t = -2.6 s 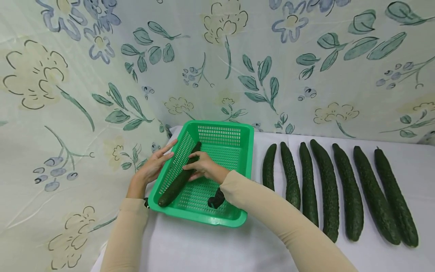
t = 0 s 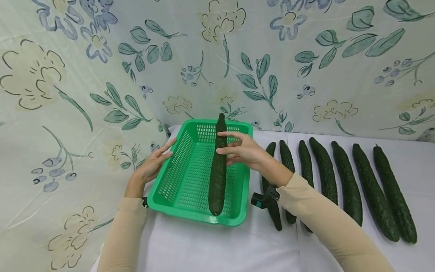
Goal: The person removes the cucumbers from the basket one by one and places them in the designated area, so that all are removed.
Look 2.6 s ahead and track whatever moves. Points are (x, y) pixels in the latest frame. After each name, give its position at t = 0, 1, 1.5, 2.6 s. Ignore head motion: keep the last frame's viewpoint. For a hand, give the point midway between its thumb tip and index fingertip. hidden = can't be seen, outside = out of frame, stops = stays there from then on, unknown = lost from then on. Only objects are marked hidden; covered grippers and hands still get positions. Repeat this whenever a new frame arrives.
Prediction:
dark green cucumber: (219, 166) (259, 163) (280, 164) (326, 169)
right hand: (222, 142) (261, 140) (280, 139) (327, 144)

